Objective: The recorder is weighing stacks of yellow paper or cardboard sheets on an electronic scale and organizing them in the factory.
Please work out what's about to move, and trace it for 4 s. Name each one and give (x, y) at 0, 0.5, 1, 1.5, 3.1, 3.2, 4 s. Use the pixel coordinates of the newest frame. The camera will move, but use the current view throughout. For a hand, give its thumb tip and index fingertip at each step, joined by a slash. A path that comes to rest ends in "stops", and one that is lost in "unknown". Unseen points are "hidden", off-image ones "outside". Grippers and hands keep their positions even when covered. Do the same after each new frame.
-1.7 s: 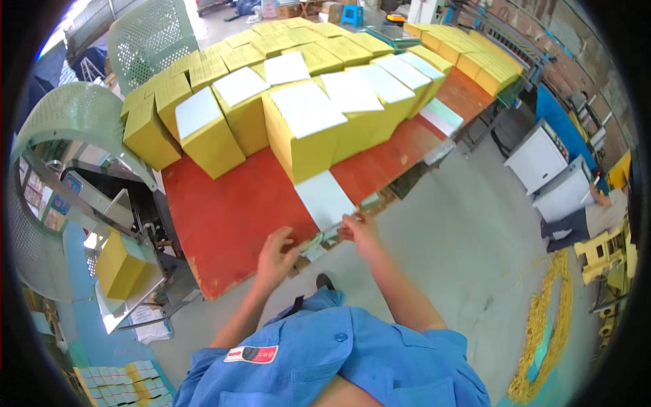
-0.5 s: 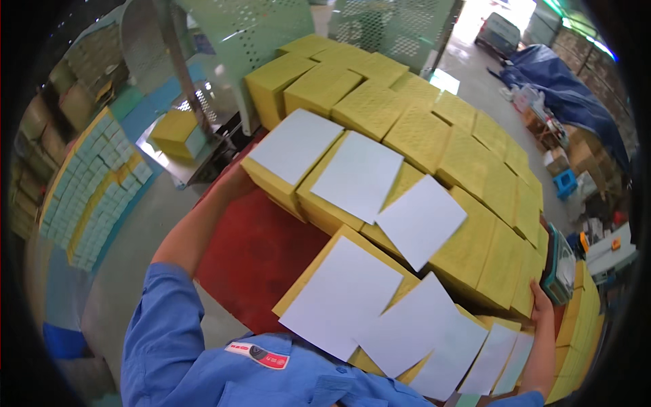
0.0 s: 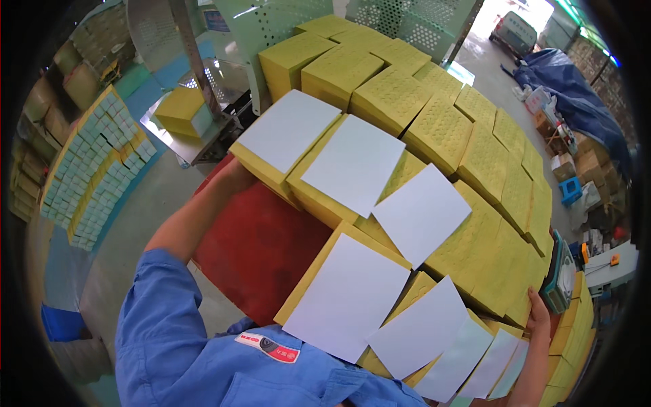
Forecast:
row of yellow paper stacks with three white sheets: (430, 219) (385, 192) (360, 171) (345, 166) (361, 171) stops
row of yellow paper stacks with five white sheets: (432, 344) (432, 344) (432, 344) (432, 344) (432, 350) (430, 348) (382, 337)
right hand: (531, 287)/(521, 284) (513, 275)/(502, 270) (500, 254)/(489, 251) (495, 243)/(484, 241) (530, 350)/(523, 340) (530, 350)/(524, 338) (489, 241)/(477, 233)

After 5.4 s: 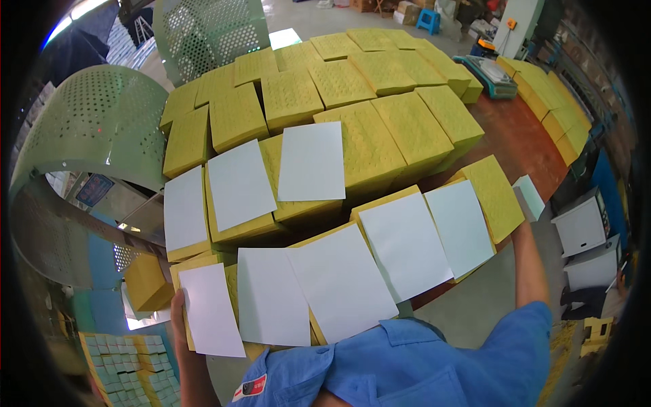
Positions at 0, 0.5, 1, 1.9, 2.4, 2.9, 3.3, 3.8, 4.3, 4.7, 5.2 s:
loose white paper sheet: (470, 263) (470, 263) (470, 263) (406, 300) (403, 308) (388, 334) hidden hidden hidden hidden hidden
row of yellow paper stacks with five white sheets: (358, 270) (346, 256) (336, 258) (336, 258) (336, 258) (336, 258) (336, 258) (336, 258) (336, 258) hidden hidden
left hand: (177, 291)/(199, 282) (159, 292)/(177, 280) (276, 310)/(282, 303) (307, 319)/(316, 306) (314, 348)/(320, 332) outside outside outside (120, 378)/(123, 378) (100, 330)/(101, 332) (82, 276)/(84, 278)
right hand: (484, 122)/(475, 120) (506, 190)/(499, 187) (454, 277)/(443, 289) (412, 308)/(408, 307) (423, 303)/(420, 300) (313, 378)/(315, 378) (242, 394)/(244, 394) (147, 376)/(150, 377) (116, 335)/(118, 336) (96, 285)/(98, 287) (91, 243)/(92, 244)

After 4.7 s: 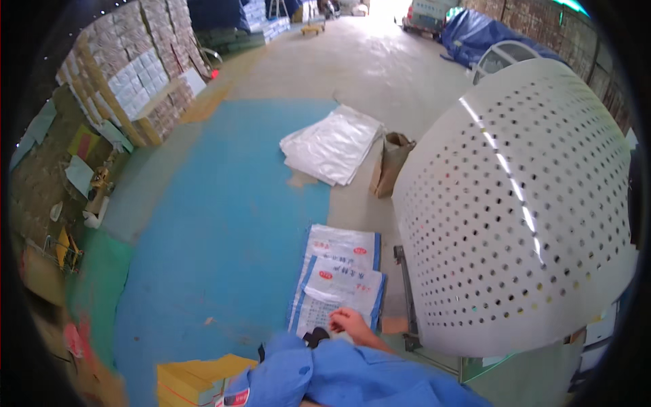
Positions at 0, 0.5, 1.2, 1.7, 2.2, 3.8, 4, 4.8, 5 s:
left hand: (224, 365)/(223, 365) (195, 251)/(196, 255) (277, 135)/(275, 136) (324, 94)/(324, 96) (381, 84)/(380, 87) (488, 100)/(487, 101) (507, 112)/(506, 113) (540, 148)/(538, 148) (555, 163)/(554, 163)
right hand: (335, 315)/(331, 317) (308, 226)/(306, 228) (342, 126)/(340, 128) (361, 102)/(360, 103) (411, 93)/(410, 94) (500, 106)/(498, 108) (511, 111)/(511, 113) (554, 151)/(553, 153) (563, 158)/(562, 159)

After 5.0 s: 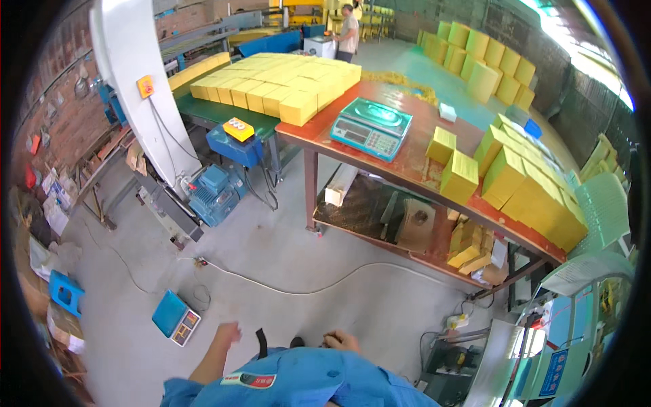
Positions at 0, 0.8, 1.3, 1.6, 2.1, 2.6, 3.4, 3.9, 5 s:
stack of yellow paper: (298, 108) (298, 108) (298, 108) (298, 108) (298, 108) (298, 108) (298, 108) (298, 108) (295, 135)
left hand: (232, 332)/(232, 334) (295, 145)/(296, 147) (313, 115)/(316, 115) (283, 105)/(284, 103) (293, 105)/(288, 99) (245, 131)/(239, 116) (236, 143)/(233, 133) (230, 146)/(228, 133) (290, 128)/(291, 117)
right hand: (325, 339)/(322, 338) (357, 209)/(354, 209) (354, 180)/(353, 181) (350, 169)/(347, 169) (340, 176)/(336, 177) (305, 169)/(301, 169) (242, 141)/(238, 131) (239, 147)/(237, 138) (302, 151)/(300, 145)

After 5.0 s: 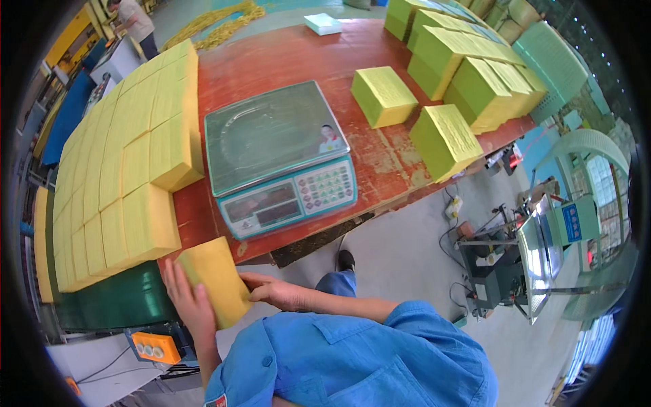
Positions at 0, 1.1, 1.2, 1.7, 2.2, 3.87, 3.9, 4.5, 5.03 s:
stack of yellow paper: (214, 282) (260, 112) (253, 116) (260, 119) stops
stack of yellow paper: (176, 153) (176, 153) (176, 153) (182, 161) (187, 167) (205, 267) (203, 267) (201, 304) (239, 269)
left hand: (199, 284)/(177, 263) (195, 166)/(192, 169) (184, 144)/(157, 142) (202, 162)/(178, 139) (212, 168)/(186, 147) (201, 292)/(197, 276) (202, 292)/(197, 276) (172, 315)/(167, 288) (178, 277)/(206, 262)
right hand: (251, 297)/(229, 275) (274, 158)/(247, 116) (273, 160)/(247, 117) (243, 251)/(213, 202) (245, 296)/(210, 264) (202, 249)/(194, 226) (196, 250)/(189, 228) (187, 288)/(174, 261) (252, 253)/(238, 242)

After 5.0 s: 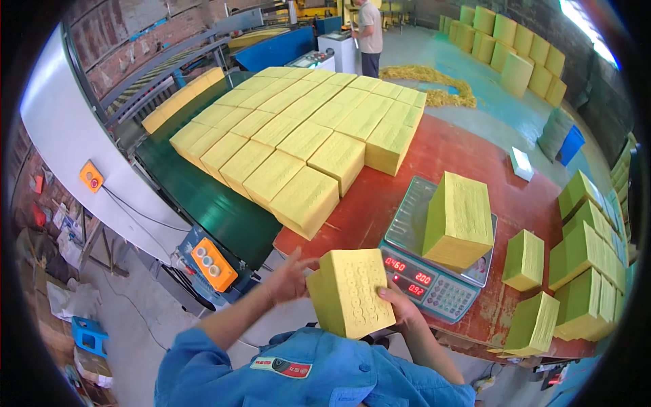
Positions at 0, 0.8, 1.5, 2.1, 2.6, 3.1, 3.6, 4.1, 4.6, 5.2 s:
stack of yellow paper: (351, 292) (340, 249) (331, 261) (326, 286) (322, 277) (453, 185) (473, 178) (470, 180) (454, 176) (453, 180)
left hand: (301, 251)/(326, 262) (335, 282)/(313, 225) (316, 246)/(330, 247) (304, 272)/(323, 280) (289, 261)/(308, 258) (430, 150)/(443, 161) (472, 146)/(468, 160) (472, 152)/(462, 164) (416, 156)/(421, 164) (428, 144)/(441, 155)
right hand: (378, 293)/(363, 275) (349, 277)/(365, 229) (357, 268)/(377, 241) (354, 291)/(364, 275) (360, 284)/(361, 268) (492, 195)/(479, 189) (495, 181)/(484, 188) (490, 186)/(478, 190) (502, 198)/(491, 190) (507, 196)/(501, 183)

